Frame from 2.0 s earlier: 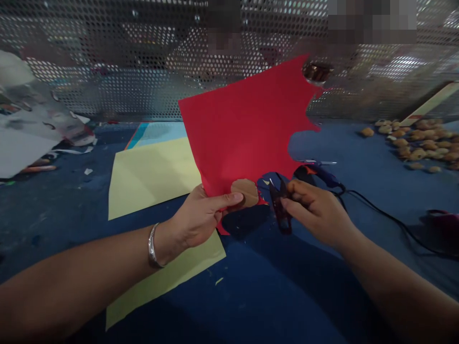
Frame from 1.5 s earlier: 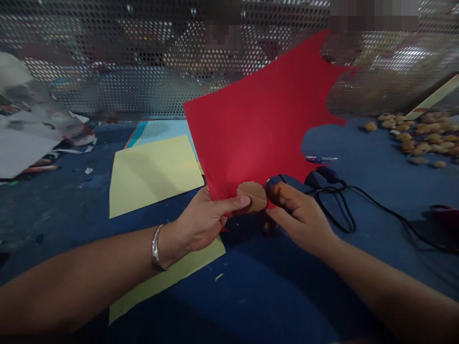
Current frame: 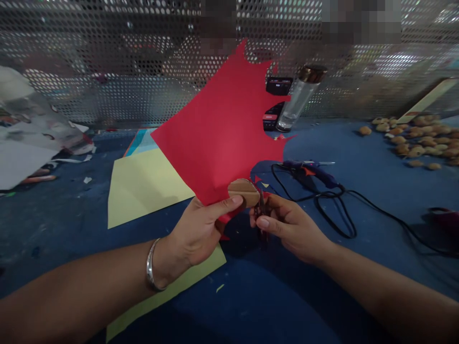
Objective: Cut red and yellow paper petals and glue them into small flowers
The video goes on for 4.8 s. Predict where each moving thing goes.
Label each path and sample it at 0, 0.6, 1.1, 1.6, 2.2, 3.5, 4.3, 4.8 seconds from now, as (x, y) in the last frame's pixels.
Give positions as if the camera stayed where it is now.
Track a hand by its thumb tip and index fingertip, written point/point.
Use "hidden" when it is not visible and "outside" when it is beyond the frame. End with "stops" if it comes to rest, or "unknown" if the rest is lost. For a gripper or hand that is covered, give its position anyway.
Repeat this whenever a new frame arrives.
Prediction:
red paper sheet: (219, 132) (219, 141) (222, 130) (230, 131) (250, 140) (251, 138) (275, 138) (278, 141)
larger brown cardboard disc: (244, 193) (244, 195) (243, 193) (242, 194) (246, 203) (235, 190) (244, 201) (244, 202)
dark thread snips: (262, 212) (264, 213) (263, 212) (263, 211) (269, 215) (266, 208) (267, 202) (264, 201)
left hand: (251, 195)/(248, 195) (251, 196)/(249, 190) (251, 195)/(243, 191) (245, 195)/(239, 194) (253, 203)/(248, 196) (239, 188)/(229, 179) (250, 200)/(241, 197) (250, 201)/(242, 191)
right hand: (255, 219)/(254, 216) (257, 215)/(254, 216) (256, 216)/(257, 220) (257, 215)/(258, 218) (263, 215)/(266, 221) (264, 201)/(259, 225) (269, 196)/(265, 222) (268, 198)/(267, 224)

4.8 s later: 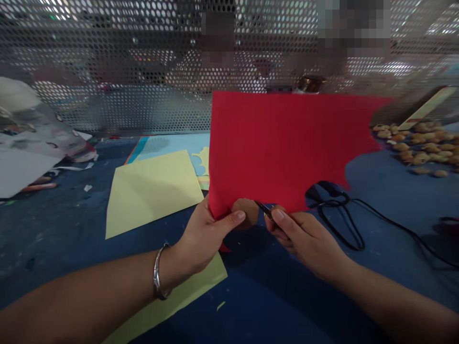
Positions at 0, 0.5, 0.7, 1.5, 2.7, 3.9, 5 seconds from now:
red paper sheet: (280, 151) (259, 143) (268, 150) (287, 155) (278, 157) (288, 165) (287, 180)
larger brown cardboard disc: (245, 212) (243, 208) (246, 212) (245, 209) (240, 205) (248, 213) (246, 213)
left hand: (252, 212)/(243, 201) (252, 207)/(242, 205) (254, 212)/(243, 210) (250, 209)/(233, 208) (253, 203)/(231, 225) (261, 212)/(233, 232) (263, 213)/(242, 230)
right hand: (270, 209)/(270, 235) (269, 209)/(272, 233) (271, 210)/(272, 235) (270, 209)/(271, 235) (268, 210)/(257, 225) (267, 211)/(268, 236) (264, 212)/(271, 235)

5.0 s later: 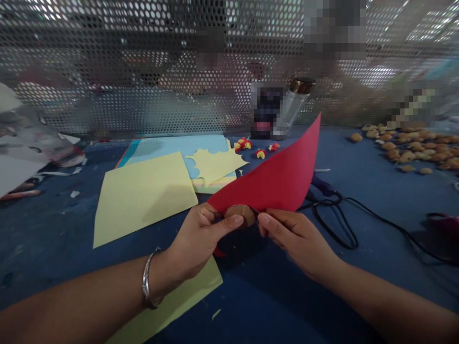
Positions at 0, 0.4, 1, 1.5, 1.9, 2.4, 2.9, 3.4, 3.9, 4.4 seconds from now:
red paper sheet: (280, 182) (299, 179) (312, 203) (317, 205) (311, 208) (309, 211) (328, 229) (290, 207) (284, 207) (333, 229)
larger brown cardboard disc: (240, 216) (237, 213) (237, 214) (237, 214) (236, 213) (239, 216) (239, 217) (237, 211) (224, 202) (240, 215)
left hand: (257, 216)/(236, 233) (249, 215)/(232, 218) (247, 214)/(236, 218) (248, 216)/(241, 218) (249, 216)/(242, 218) (250, 217)/(241, 221) (252, 219)/(247, 222) (249, 215)/(239, 213) (240, 203)/(228, 203) (253, 221)/(242, 214)
right hand: (259, 214)/(266, 238) (258, 213)/(266, 237) (258, 211)/(267, 235) (259, 213)/(267, 235) (257, 214)/(267, 236) (257, 214)/(267, 234) (258, 218)/(269, 233) (253, 218)/(261, 233) (265, 222)/(255, 229) (271, 224)/(262, 229)

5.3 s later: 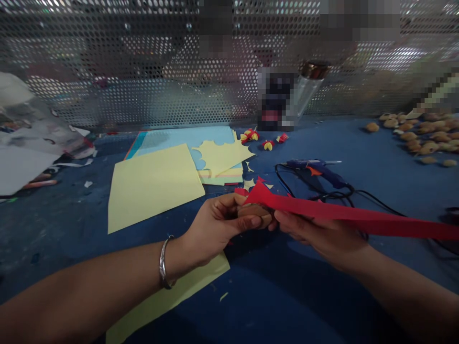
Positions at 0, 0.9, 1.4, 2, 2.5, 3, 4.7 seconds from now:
red paper sheet: (344, 215) (344, 215) (332, 214) (337, 211) (341, 211) (342, 212) (348, 216)
left hand: (267, 222)/(254, 212) (266, 218)/(259, 218) (264, 218)/(255, 213) (263, 219)/(262, 216) (264, 224)/(263, 221) (264, 226)/(263, 220) (265, 231)/(263, 230)

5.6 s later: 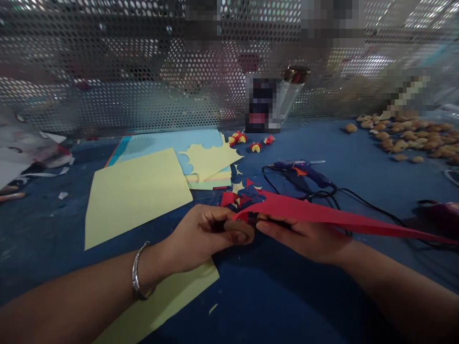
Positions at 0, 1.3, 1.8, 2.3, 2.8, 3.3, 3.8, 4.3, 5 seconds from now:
red paper sheet: (326, 215) hidden (341, 187) (311, 194) stops
larger brown cardboard disc: (240, 230) (250, 261) (243, 229) (237, 214) (239, 212) (228, 197) (237, 231) (232, 234) (232, 234)
dark thread snips: hidden hidden (298, 176) (276, 196) (275, 213) (257, 221) (264, 218) (268, 215) (266, 210)
red paper circle: hidden hidden (241, 251) (244, 232) (247, 224) (249, 256) stops
left hand: (252, 240)/(243, 244) (259, 277)/(261, 270) (257, 238)/(252, 247) (252, 217)/(234, 236) (254, 218)/(238, 232) (222, 186)/(218, 213) (240, 216)/(222, 234) (205, 196)/(198, 202) (207, 184)/(202, 170)

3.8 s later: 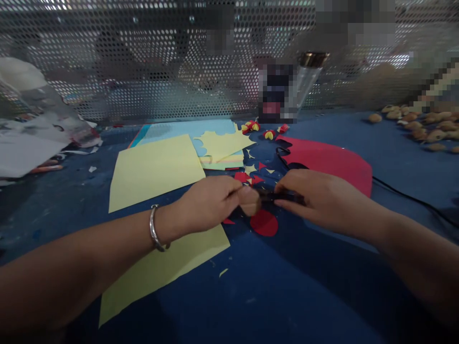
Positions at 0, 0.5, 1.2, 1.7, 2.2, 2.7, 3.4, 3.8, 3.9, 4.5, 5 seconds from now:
dark thread snips: (276, 197) (281, 193) (278, 188) (288, 184) (345, 137) (342, 138) (337, 149) (306, 163) (285, 179) (333, 150) (321, 154)
yellow paper with scalloped edges: (225, 145) (225, 145) (225, 145) (230, 137) (273, 101) (276, 135) (236, 156) (224, 194) (230, 198) (276, 128) (264, 132)
smaller brown cardboard disc: (209, 195) (209, 195) (209, 195) (209, 195) (209, 195) (209, 195) (209, 195) (209, 195) (209, 195) (209, 195) (219, 177)
left hand: (251, 186)/(233, 204) (219, 163)/(211, 172) (219, 164)/(215, 152) (211, 145)/(211, 148) (211, 143)/(219, 144) (225, 154)/(227, 148) (212, 145)/(215, 126) (212, 169)/(233, 150) (218, 173)/(241, 152) (215, 188)/(206, 189) (219, 190)/(216, 190)
right hand: (278, 199)/(279, 196) (286, 198)/(292, 202) (285, 196)/(291, 198) (282, 191)/(286, 193) (327, 159)/(329, 131) (307, 152)/(319, 141) (306, 151)/(309, 157) (282, 172)/(276, 168) (257, 196)/(262, 187) (292, 150)/(312, 161) (287, 156)/(300, 163)

